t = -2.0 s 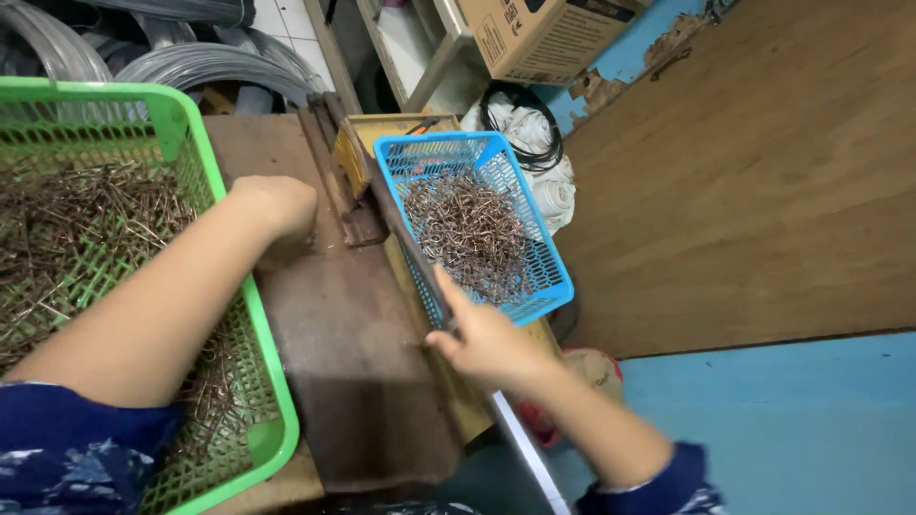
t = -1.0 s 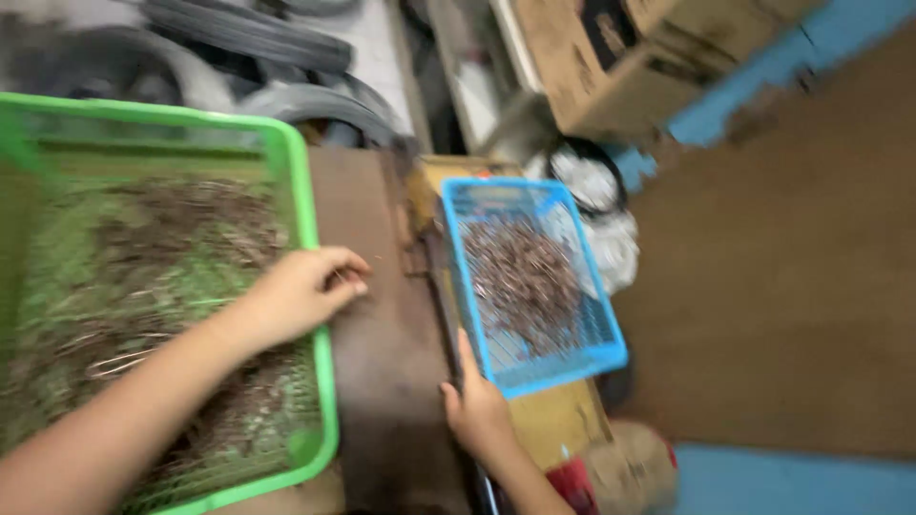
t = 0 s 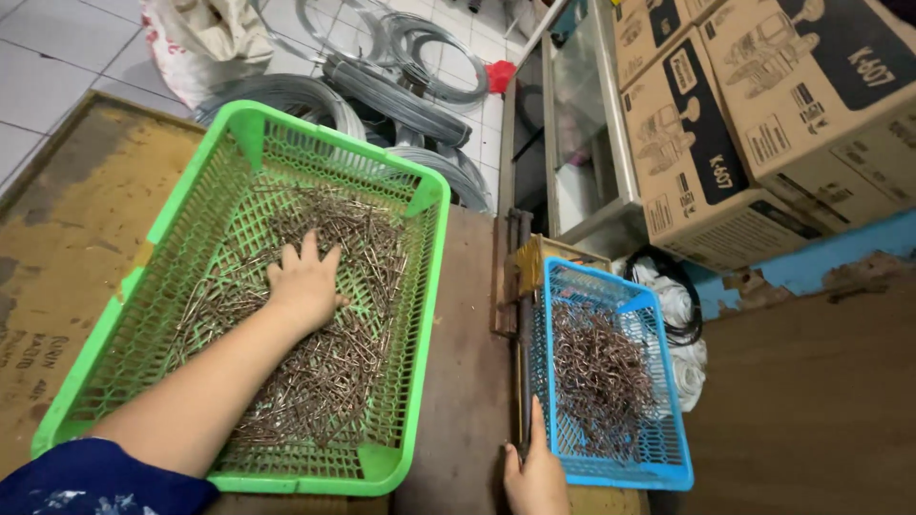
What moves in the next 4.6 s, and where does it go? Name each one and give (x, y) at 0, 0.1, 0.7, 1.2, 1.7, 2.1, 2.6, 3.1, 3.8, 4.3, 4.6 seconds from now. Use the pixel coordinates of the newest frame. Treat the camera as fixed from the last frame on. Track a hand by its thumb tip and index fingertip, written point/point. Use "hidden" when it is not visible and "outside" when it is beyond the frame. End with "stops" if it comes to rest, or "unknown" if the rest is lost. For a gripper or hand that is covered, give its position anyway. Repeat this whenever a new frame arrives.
left hand: (348, 299)/(334, 247) (344, 293)/(333, 251) (319, 289)/(323, 273) (316, 298)/(311, 285) (348, 308)/(329, 314) (344, 299)/(340, 298) (347, 294)/(350, 288) (373, 274)/(385, 267) (341, 328)/(348, 337) (321, 314)/(334, 321) (378, 281)/(376, 286)

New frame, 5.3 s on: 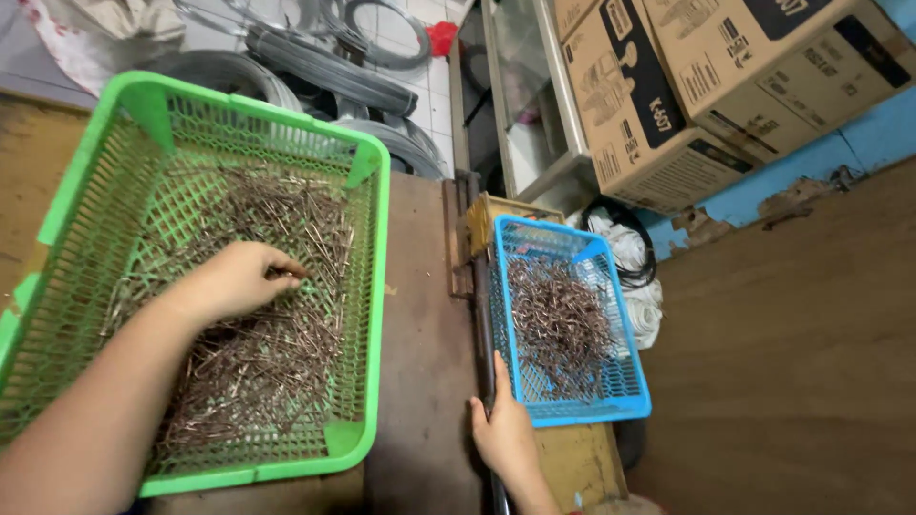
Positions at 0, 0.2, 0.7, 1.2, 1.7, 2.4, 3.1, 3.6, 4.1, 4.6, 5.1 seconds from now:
long metal press lever: (488, 358) (487, 355) (527, 342) (532, 345) (513, 354) (496, 368) (501, 386) (494, 388) (490, 393) (489, 385) (493, 374)
bent copper wire piece: (298, 273) (295, 260) (408, 255) (452, 253) (457, 262) (465, 267) (474, 274) (474, 274) (474, 274) (474, 274) (464, 268)
left hand: (291, 285)/(299, 278) (297, 279)/(305, 245) (402, 262)/(407, 257) (442, 258)/(443, 251) (452, 264)/(451, 251) (503, 276)/(512, 242) (553, 367)/(556, 334) (539, 371)/(540, 341) (533, 372)/(541, 344) (527, 353)/(533, 329) (450, 258)/(446, 257)
right hand: (478, 406)/(502, 355) (481, 408)/(503, 354) (523, 409)/(532, 339) (527, 408)/(535, 339) (504, 419)/(519, 352) (491, 420)/(512, 363) (488, 408)/(506, 377) (485, 414)/(499, 391) (480, 415)/(497, 394) (473, 412)/(498, 381) (484, 423)/(504, 363)

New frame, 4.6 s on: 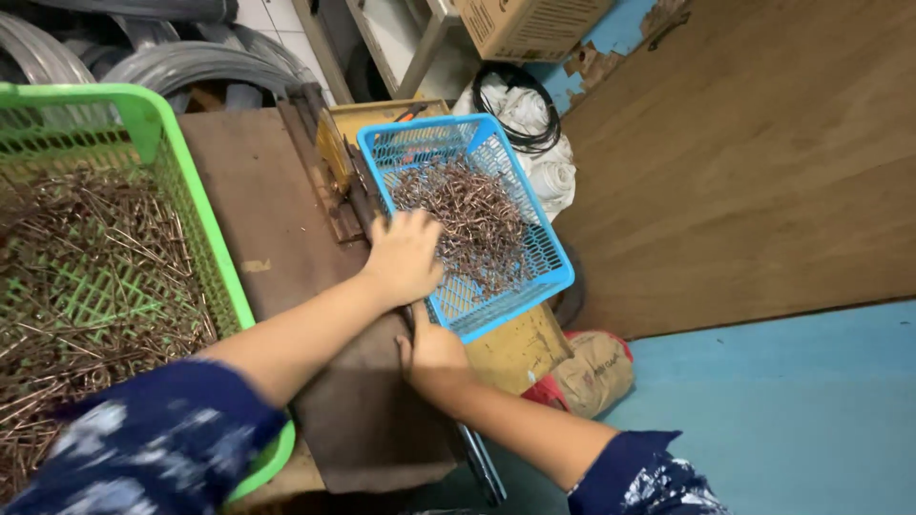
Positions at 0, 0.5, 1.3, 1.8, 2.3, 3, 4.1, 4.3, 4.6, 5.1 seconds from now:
long metal press lever: (408, 309) (403, 300) (415, 294) (392, 299) (393, 284) (406, 282) (398, 292) stops
bent copper wire piece: hidden hidden hidden hidden hidden hidden (65, 196) (46, 213) (77, 224) (142, 285)
left hand: (435, 264)/(434, 236) (315, 191)/(311, 190) (275, 231)/(268, 238) (305, 236)/(286, 181) (232, 265)/(224, 258) (161, 273)/(67, 226) (61, 221)/(22, 200) (57, 233)/(62, 192) (79, 235)/(80, 209) (130, 303)/(164, 282)
right hand: (401, 341)/(418, 300) (409, 351)/(410, 285) (414, 346)/(420, 269) (395, 356)/(403, 283) (399, 344)/(408, 281) (412, 331)/(421, 271) (401, 342)/(411, 278) stops

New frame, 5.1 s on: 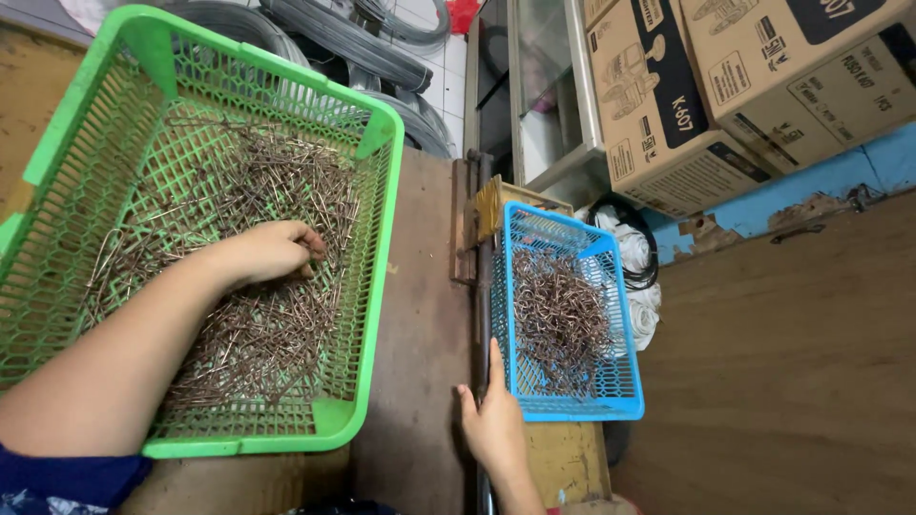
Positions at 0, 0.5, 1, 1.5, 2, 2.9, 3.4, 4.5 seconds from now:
long metal press lever: (485, 348) (484, 345) (488, 344) (529, 331) (528, 332) (498, 348) (494, 358) (486, 367)
bent copper wire piece: (315, 250) (362, 245) (424, 239) (471, 231) (483, 232) (501, 242) stops
left hand: (294, 259)/(318, 255) (269, 248)/(261, 243) (374, 244)/(375, 237) (433, 228)/(433, 227) (449, 236)/(453, 231) (458, 233)/(464, 200) (542, 353)/(553, 309) (531, 346)/(541, 320)
right hand: (466, 393)/(501, 343) (467, 394)/(501, 342) (477, 397)/(504, 335) (516, 393)/(537, 325) (517, 394)/(536, 327) (485, 399)/(510, 343) (479, 398)/(513, 344) (476, 396)/(500, 363)

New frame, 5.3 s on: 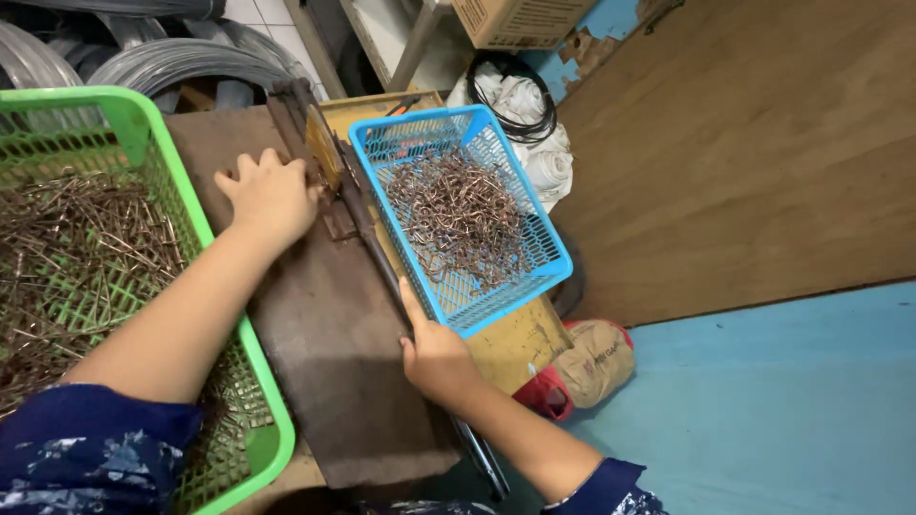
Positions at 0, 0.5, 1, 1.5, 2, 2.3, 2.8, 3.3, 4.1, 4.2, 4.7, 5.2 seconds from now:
long metal press lever: (395, 295) (428, 245) (417, 265) (403, 303) (396, 299) (407, 298) (409, 283) (407, 288) (405, 292) stops
bent copper wire piece: (329, 192) (326, 197) (306, 210) hidden hidden hidden hidden hidden hidden hidden hidden hidden
left hand: (314, 196)/(298, 181) (313, 209)/(313, 197) (288, 208)/(277, 206) (278, 112)/(246, 39) (218, 278)/(225, 247) (165, 285)/(157, 259) (88, 271)/outside (51, 294)/(57, 278) (31, 264)/outside (27, 265)/outside (79, 217)/(23, 218) (131, 235)/(3, 192)
right hand: (405, 344)/(406, 282) (429, 294)/(425, 212) (425, 327)/(432, 245) (406, 348)/(416, 288) (402, 347)/(411, 287) (409, 342)/(419, 287) (416, 331)/(425, 283) (411, 330)/(419, 284) (409, 333)/(417, 285) stops

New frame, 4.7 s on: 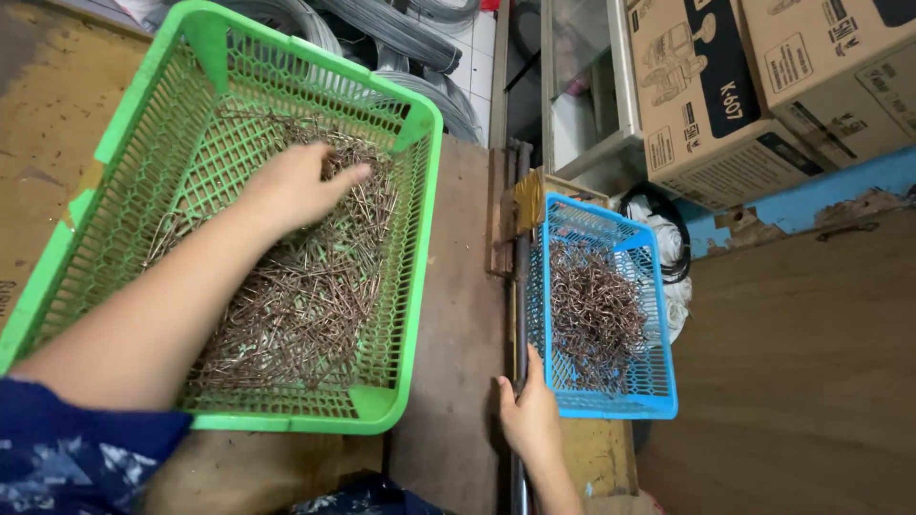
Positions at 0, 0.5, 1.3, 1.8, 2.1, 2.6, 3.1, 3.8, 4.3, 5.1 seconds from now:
long metal press lever: (521, 348) (520, 350) (519, 351) (519, 351) (521, 352) (518, 351) (517, 345) (575, 331) (575, 333) (563, 339)
green plastic basket: (255, 229) (255, 229) (255, 229) (255, 229) (255, 229) (247, 233) (244, 237) (286, 219) (292, 220) (299, 218)
bent copper wire piece: hidden hidden hidden (359, 206) (384, 214) (368, 184) (328, 230) (487, 217) (491, 223) (497, 229)
left hand: (367, 172)/(325, 155) (360, 196)/(305, 131) (350, 251)/(341, 245) (373, 230)/(363, 209) (368, 209)/(370, 212) (353, 191)/(356, 180) (295, 248)/(284, 250) (457, 209)/(459, 209) (469, 216)/(472, 218) (483, 233)/(482, 221)
right hand: (507, 385)/(534, 348) (506, 388)/(532, 348) (504, 387)/(531, 350) (504, 386)/(532, 350) (505, 388)/(532, 349) (502, 387)/(528, 349) (503, 386)/(535, 338) (562, 386)/(580, 324) (560, 391)/(579, 326) (549, 394)/(567, 336)

